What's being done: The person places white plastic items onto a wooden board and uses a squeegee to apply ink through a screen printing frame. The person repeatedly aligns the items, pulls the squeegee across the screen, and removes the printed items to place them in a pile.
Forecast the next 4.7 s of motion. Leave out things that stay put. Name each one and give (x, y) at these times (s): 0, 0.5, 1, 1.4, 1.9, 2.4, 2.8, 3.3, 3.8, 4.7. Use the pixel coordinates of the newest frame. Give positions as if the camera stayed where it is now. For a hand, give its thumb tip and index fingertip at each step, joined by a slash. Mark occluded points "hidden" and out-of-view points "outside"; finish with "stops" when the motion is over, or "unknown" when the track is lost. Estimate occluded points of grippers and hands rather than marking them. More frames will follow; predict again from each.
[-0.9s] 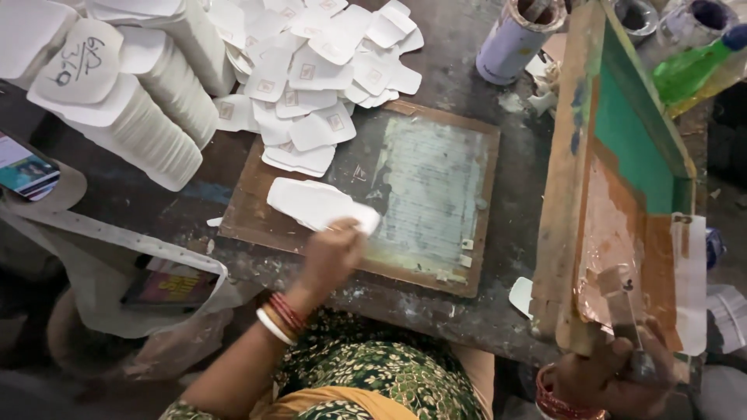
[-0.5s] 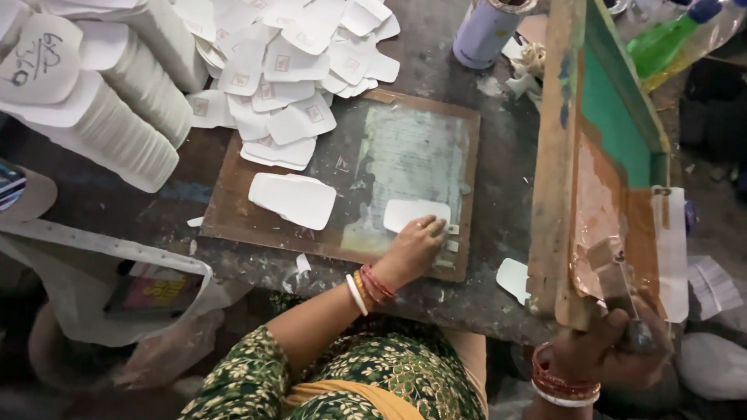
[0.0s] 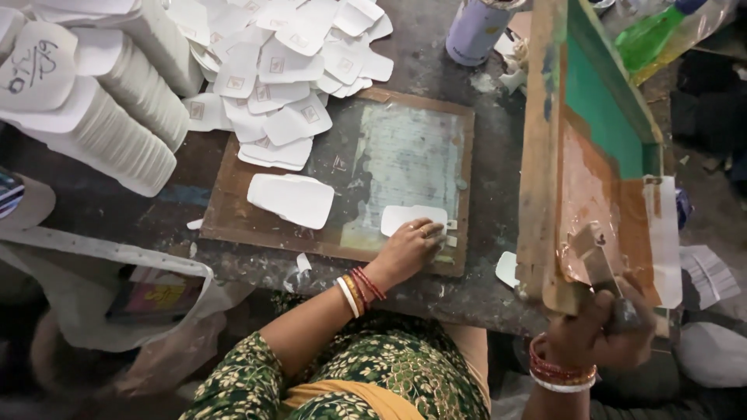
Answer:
wooden screen printing frame with green mesh: (595, 163) (545, 184) (519, 200) (533, 193) (570, 180) (580, 169) (582, 162) (596, 167) (533, 185) (532, 187)
ink-covered squeegee: (601, 268) (513, 273) (418, 231) (476, 273) (572, 297) (598, 293) (602, 285) (613, 281) (484, 268) (488, 271)
flat white plastic piece: (413, 220) (370, 220) (370, 220) (370, 220) (384, 120) (313, 52) stops
flat white plastic piece: (293, 198) (293, 198) (293, 198) (293, 198) (293, 198) (289, 202) (349, 223) (411, 224) (397, 223) (397, 223)
left hand: (437, 249)/(443, 238) (422, 295)/(431, 295) (393, 289)/(369, 278) (416, 301)/(395, 287) (368, 153)/(360, 151) (325, 232)/(321, 224) (372, 248)/(363, 252) (428, 257)/(440, 245) (408, 278)/(410, 281) (408, 259)/(406, 255)
right hand: (610, 295)/(624, 285) (512, 275)/(523, 266) (426, 232)/(417, 217) (464, 282)/(467, 272) (552, 294)/(566, 286) (587, 307)/(601, 299) (604, 309)/(616, 303) (620, 309)/(635, 302) (475, 274)/(484, 263) (481, 278)/(489, 270)

